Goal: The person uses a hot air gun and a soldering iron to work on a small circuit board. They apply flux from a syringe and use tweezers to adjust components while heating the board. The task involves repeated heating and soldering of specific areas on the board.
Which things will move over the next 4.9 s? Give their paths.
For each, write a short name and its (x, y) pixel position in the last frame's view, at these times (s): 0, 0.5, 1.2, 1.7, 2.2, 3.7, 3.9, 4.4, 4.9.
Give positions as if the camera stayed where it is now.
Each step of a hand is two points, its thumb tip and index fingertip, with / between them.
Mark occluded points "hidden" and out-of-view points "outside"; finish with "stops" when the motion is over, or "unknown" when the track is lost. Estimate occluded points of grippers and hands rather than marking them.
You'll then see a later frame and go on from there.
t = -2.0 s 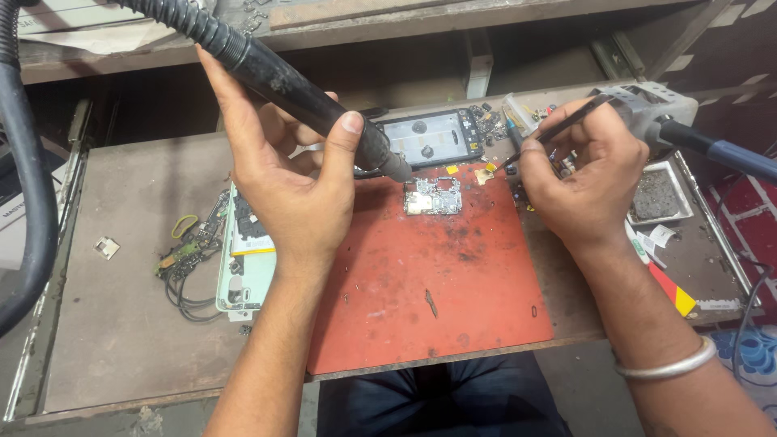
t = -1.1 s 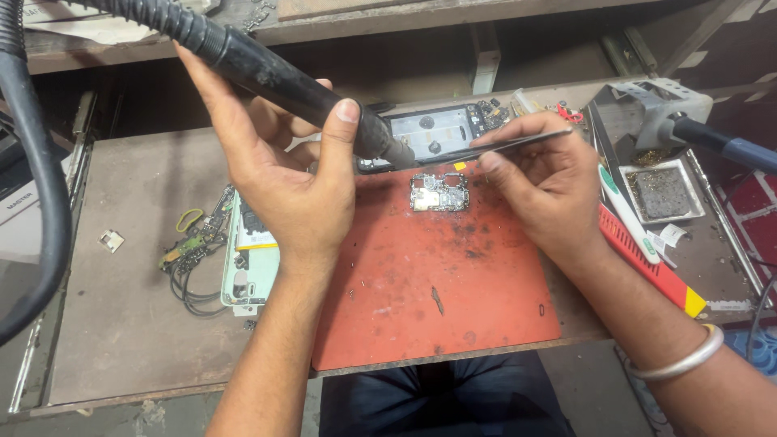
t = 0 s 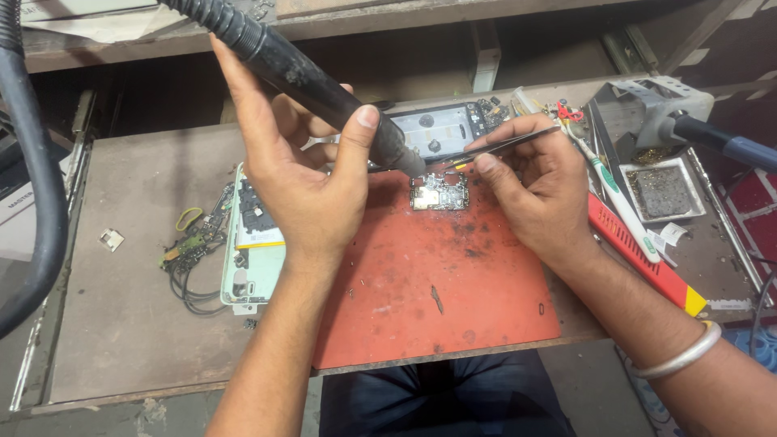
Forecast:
black hot air gun: (328, 98) (309, 96) (315, 95) (323, 94) (317, 84) (584, 54) (583, 58) (587, 62) (588, 63)
black tweezers: (500, 146) (512, 137) (551, 112) (561, 119) hidden hidden hidden hidden hidden
blue-handled soldering iron: (738, 148) (738, 148) (738, 148) (738, 148) (738, 148) outside outside outside outside
left hand: (364, 111)/(210, 54) (349, 101)/(187, 55) (354, 103)/(191, 60) (360, 104)/(193, 50) (360, 100)/(185, 49) (640, 72)/outside (638, 72)/outside (640, 76)/outside (646, 72)/outside
right hand: (483, 158)/(495, 137) (496, 146)/(507, 126) (529, 124)/(533, 92) (560, 129)/(570, 117) (564, 125)/(577, 130) (760, 156)/(763, 146) (762, 167)/(770, 152) (764, 166)/(757, 156) (766, 158)/(760, 155)

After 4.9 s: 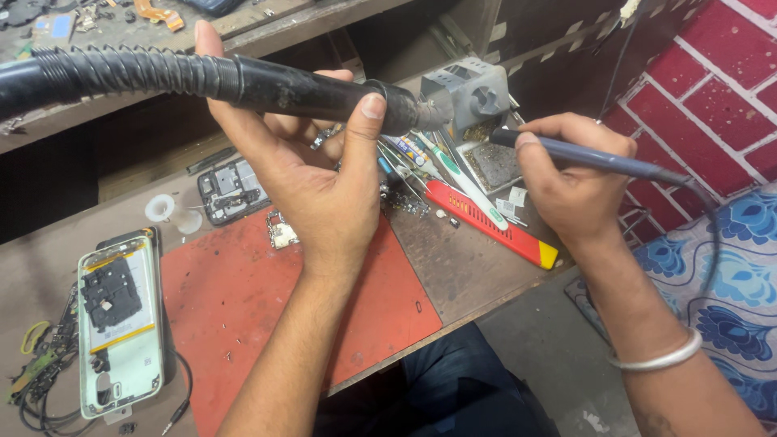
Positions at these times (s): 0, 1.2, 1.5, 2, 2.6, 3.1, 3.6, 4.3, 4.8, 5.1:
black hot air gun: (325, 97) (331, 103) (331, 105) (331, 103) (334, 103) (337, 103) (340, 105) (340, 105) (338, 106) (315, 95)
blue-handled soldering iron: (573, 153) (577, 152) (575, 149) (577, 157) (581, 153) (578, 154) (577, 155) (573, 150) (583, 147) (638, 140)
left hand: (373, 95)/(204, 56) (378, 102)/(210, 60) (378, 102)/(209, 59) (376, 102)/(212, 58) (380, 101)/(214, 52) (378, 107)/(218, 53) (380, 104)/(222, 61) (381, 106)/(218, 51) (377, 108)/(218, 55) (362, 93)/(189, 45)
right hand: (527, 131)/(525, 130) (529, 135)/(525, 125) (530, 135)/(523, 127) (528, 136)/(522, 137) (534, 133)/(526, 131) (532, 135)/(523, 132) (528, 133)/(522, 129) (530, 135)/(521, 128) (540, 133)/(528, 131) (599, 115)/(582, 125)

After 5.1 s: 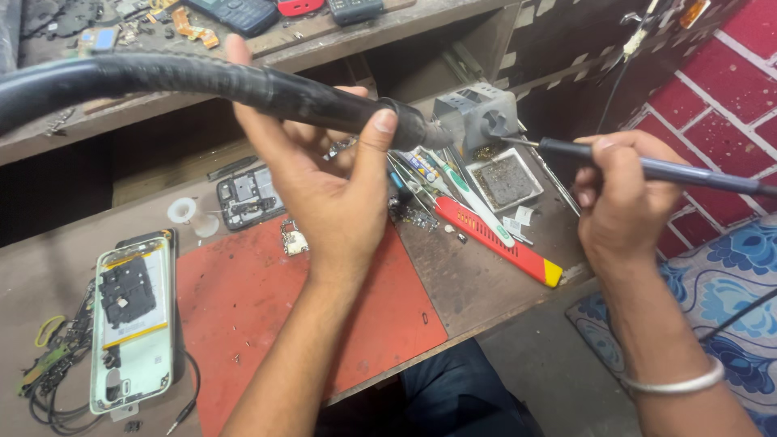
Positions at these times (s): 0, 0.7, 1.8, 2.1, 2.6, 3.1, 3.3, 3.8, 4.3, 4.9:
black hot air gun: (342, 110) (132, 184) (152, 205) stops
blue-handled soldering iron: (643, 166) (481, 190) (404, 212) stops
left hand: (386, 111)/(231, 61) (176, 185)/outside (191, 201)/(9, 183) (190, 203)/(8, 189) (188, 204)/(0, 191) (189, 206)/(8, 190) (187, 206)/(4, 190) (191, 206)/(11, 191) stops
right hand: (607, 141)/(590, 149) (428, 180)/(417, 180) (346, 223)/(342, 210) (343, 225)/(341, 212) stops

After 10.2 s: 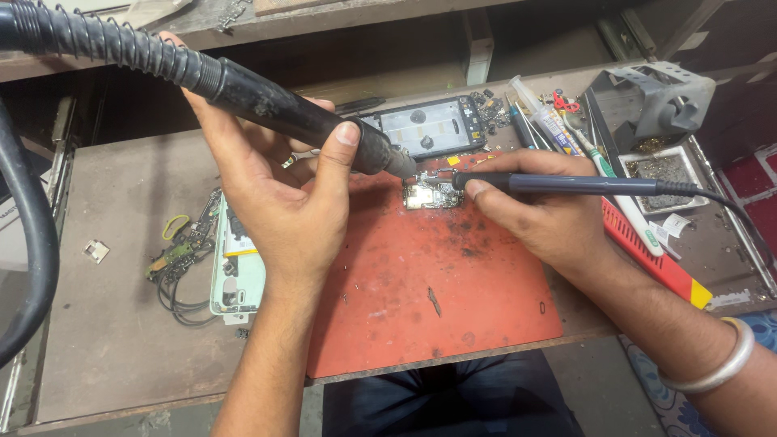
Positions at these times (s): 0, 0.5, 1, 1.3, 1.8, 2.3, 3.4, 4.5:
blue-handled soldering iron: (548, 183) (548, 182) (548, 183) (548, 183) (557, 181) (546, 181) (549, 181) (568, 179)
right hand: (473, 187)/(476, 175) (476, 187)/(474, 172) (476, 187)/(474, 172) (475, 185)/(474, 171) (481, 182)/(479, 167) (476, 186)/(474, 172) (477, 182)/(475, 167) (492, 173)/(491, 156)

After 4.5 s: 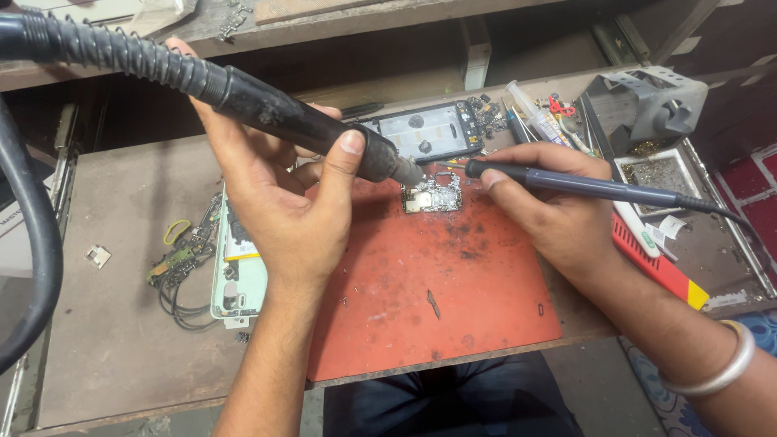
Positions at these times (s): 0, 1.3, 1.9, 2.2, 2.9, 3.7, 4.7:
black hot air gun: (312, 127) (291, 132) (309, 134) stops
left hand: (349, 135)/(182, 67) (322, 135)/(161, 93) (338, 132)/(179, 82) (339, 131)/(183, 81) (342, 134)/(184, 71) (342, 134)/(188, 80) (345, 135)/(192, 79)
right hand: (489, 178)/(488, 161) (495, 198)/(493, 188) stops

